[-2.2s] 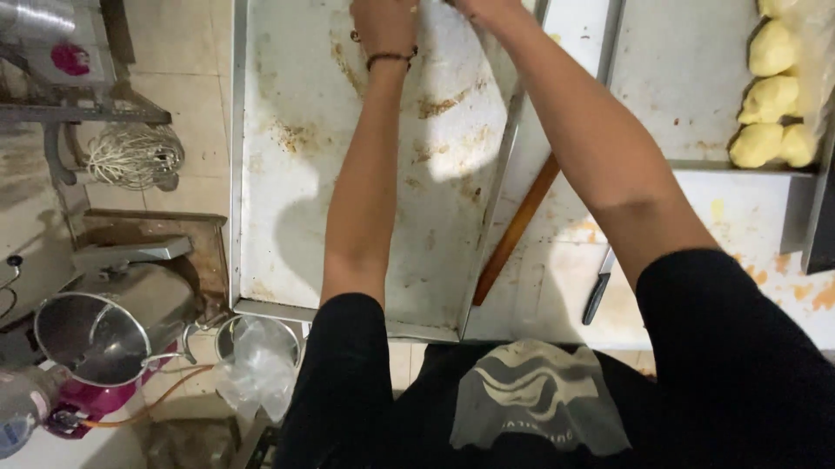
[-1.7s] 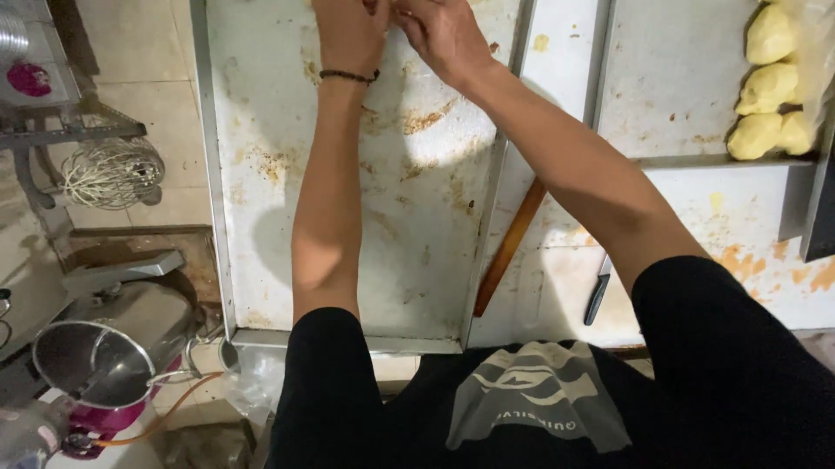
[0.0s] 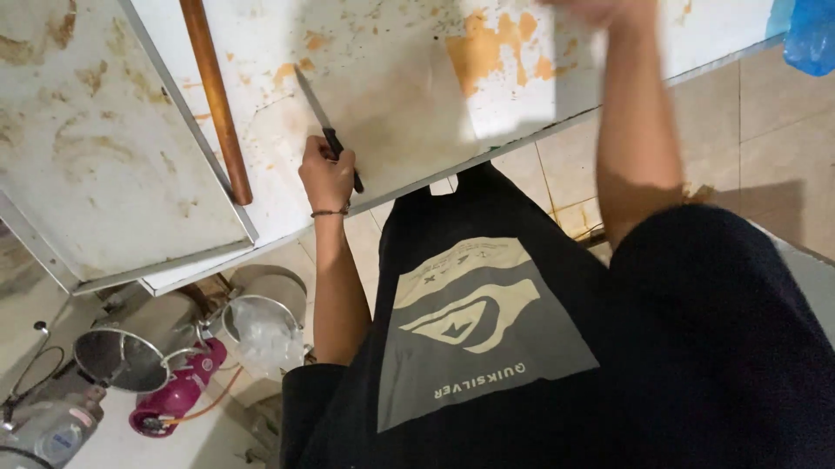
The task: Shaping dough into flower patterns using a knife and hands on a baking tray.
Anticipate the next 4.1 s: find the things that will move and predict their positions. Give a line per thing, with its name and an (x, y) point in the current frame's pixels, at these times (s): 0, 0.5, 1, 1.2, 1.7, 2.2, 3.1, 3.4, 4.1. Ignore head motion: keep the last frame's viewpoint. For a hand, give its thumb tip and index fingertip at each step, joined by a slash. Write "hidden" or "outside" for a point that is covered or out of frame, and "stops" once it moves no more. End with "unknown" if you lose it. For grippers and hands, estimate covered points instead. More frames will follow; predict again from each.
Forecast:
black-handled knife: (327, 130) (357, 153) (372, 137) (377, 134) (381, 129) (363, 133) (393, 137) (395, 131) (328, 117)
yellow sausage dough roll: hidden (369, 116) (366, 107) (374, 100) (379, 98) (372, 97) (384, 99) (383, 96) (389, 102)
left hand: (342, 158)/(332, 152) (361, 179)/(358, 167) (381, 168)/(370, 149) (383, 162)/(373, 142) (373, 164)/(376, 136) (366, 167)/(360, 146) (394, 167)/(387, 146) (383, 166)/(390, 141) (346, 136)/(333, 118)

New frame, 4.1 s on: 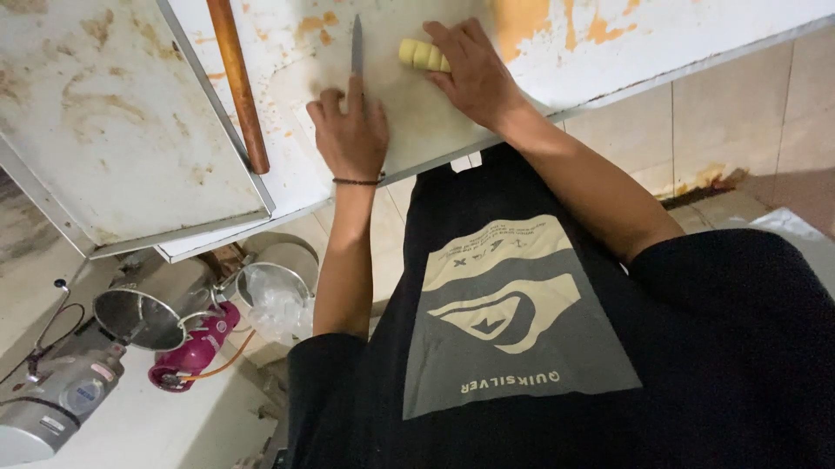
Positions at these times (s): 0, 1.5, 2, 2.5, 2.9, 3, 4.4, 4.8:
black-handled knife: (356, 72) (355, 90) stops
yellow sausage dough roll: (425, 56) (479, 68) (445, 89) (376, 98) (189, 80) (163, 79) outside outside
left hand: (374, 95)/(362, 73) (487, 87)/(474, 82) (471, 95)/(441, 114) (366, 110)/(365, 103) (192, 101)/(161, 71) (166, 98)/(140, 67) unknown
right hand: (430, 74)/(429, 23) (479, 57)/(479, 43) (443, 78)/(441, 69) (381, 87)/(382, 73) (185, 69)/(197, 58) (149, 67)/(164, 56) outside outside

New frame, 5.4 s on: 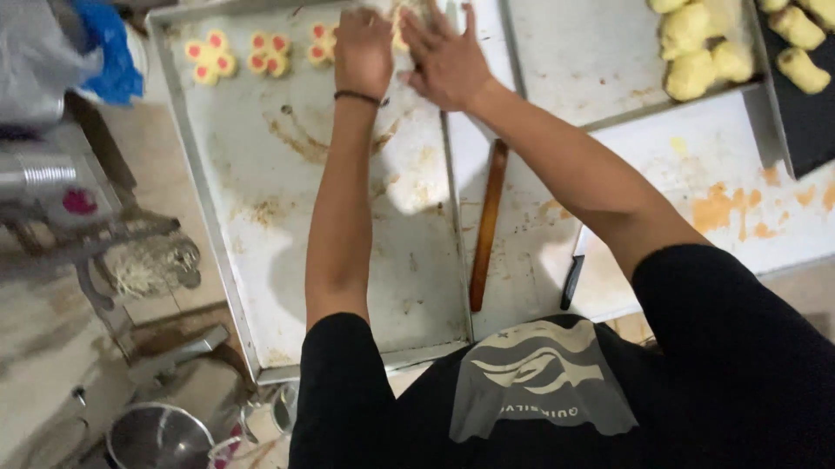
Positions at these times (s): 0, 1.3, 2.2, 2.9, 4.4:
black-handled knife: (578, 258) (605, 270) (655, 272) (640, 271) (626, 266)
yellow sausage dough roll: hidden outside hidden (672, 247) (663, 246)
left hand: (379, 17)/outside (612, 291)/(605, 279) (645, 295)/(647, 278) (623, 306)/(643, 281) (614, 298)/(633, 276)
right hand: (397, 69)/(396, 17) outside unknown

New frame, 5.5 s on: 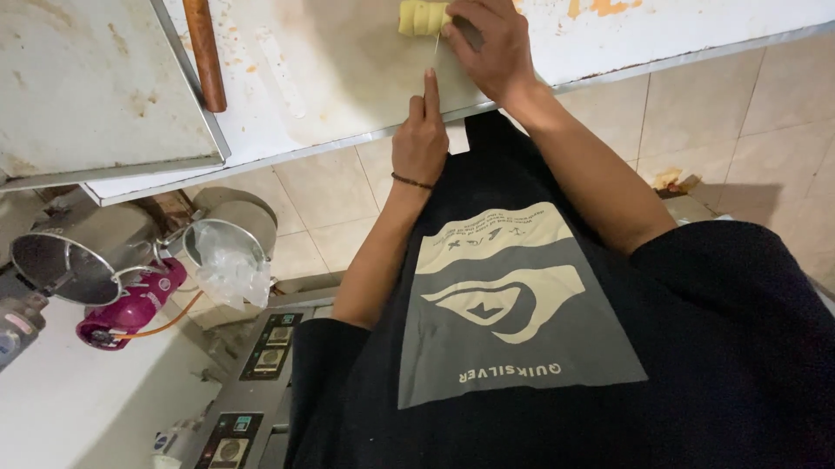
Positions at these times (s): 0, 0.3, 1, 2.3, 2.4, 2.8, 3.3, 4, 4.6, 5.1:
black-handled knife: (434, 65) (387, 93) hidden (349, 58) stops
yellow sausage dough roll: (425, 18) (428, 24) (450, 26) (489, 56) (479, 61) (409, 81) (185, 78) outside outside outside
left hand: (419, 120)/(429, 76) (391, 132)/(386, 99) (440, 34)/(428, 4) (477, 71)/(462, 62) (476, 71)/(458, 66) (433, 87)/(390, 78) (206, 89)/(201, 79) outside outside outside
right hand: (449, 22)/(451, 14) (449, 34)/(446, 0) (470, 14)/(452, 6) (484, 48)/(482, 30) (474, 51)/(474, 39) (412, 62)/(410, 61) (228, 71)/(219, 35) outside outside outside

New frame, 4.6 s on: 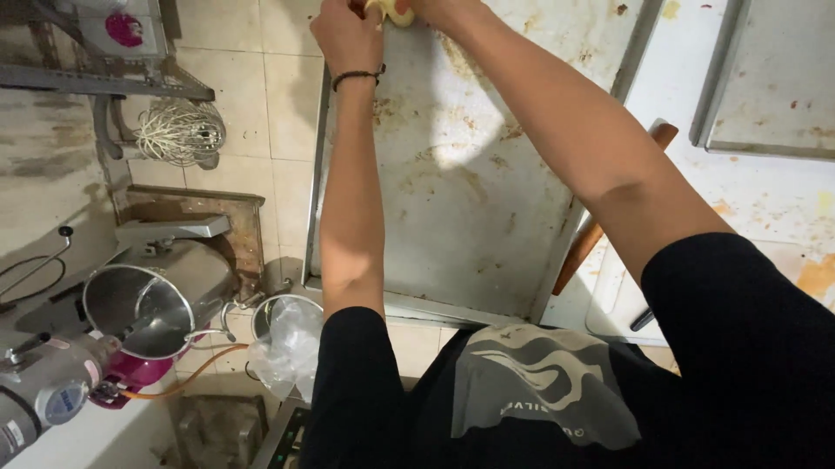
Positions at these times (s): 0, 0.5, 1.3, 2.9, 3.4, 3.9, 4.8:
black-handled knife: (652, 310) (652, 310) (652, 310) (712, 348) (753, 355) (747, 341) (746, 334)
yellow sausage dough roll: (389, 9) (377, 4) (369, 13) outside hidden hidden hidden
yellow sausage dough roll: hidden hidden hidden hidden (785, 323) (820, 337) hidden
left hand: (369, 5)/(368, 15) (363, 5)/(362, 27) (361, 14)/(354, 28) (718, 369)/(716, 345) (742, 371)/(740, 354) (719, 357)/(738, 345) (698, 353)/(736, 340)
right hand: (402, 17)/(407, 18) outside/(401, 9) (371, 60)/outside unknown

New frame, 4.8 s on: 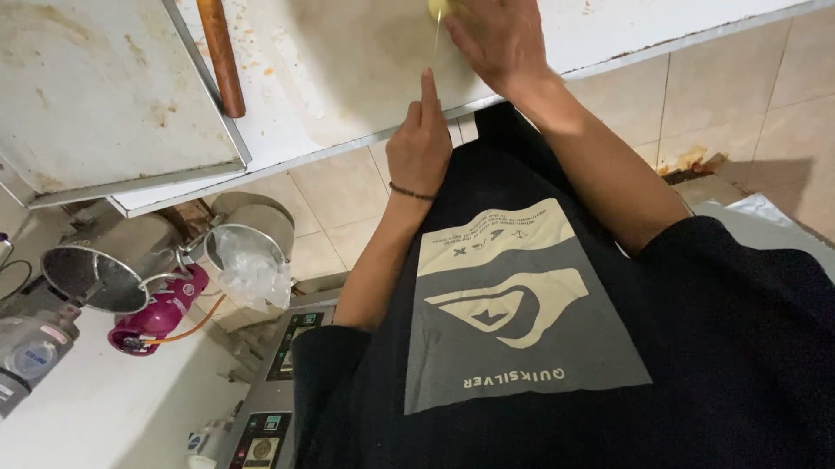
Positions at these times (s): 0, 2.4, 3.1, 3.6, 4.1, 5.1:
black-handled knife: (432, 63) (363, 39) stops
yellow sausage dough roll: hidden (480, 5) (490, 42) (479, 33) (472, 35) outside
left hand: (424, 115)/(429, 77) (469, 21)/outside (471, 67)/(468, 57) (505, 50)/(477, 60) (478, 56)/(460, 45) outside

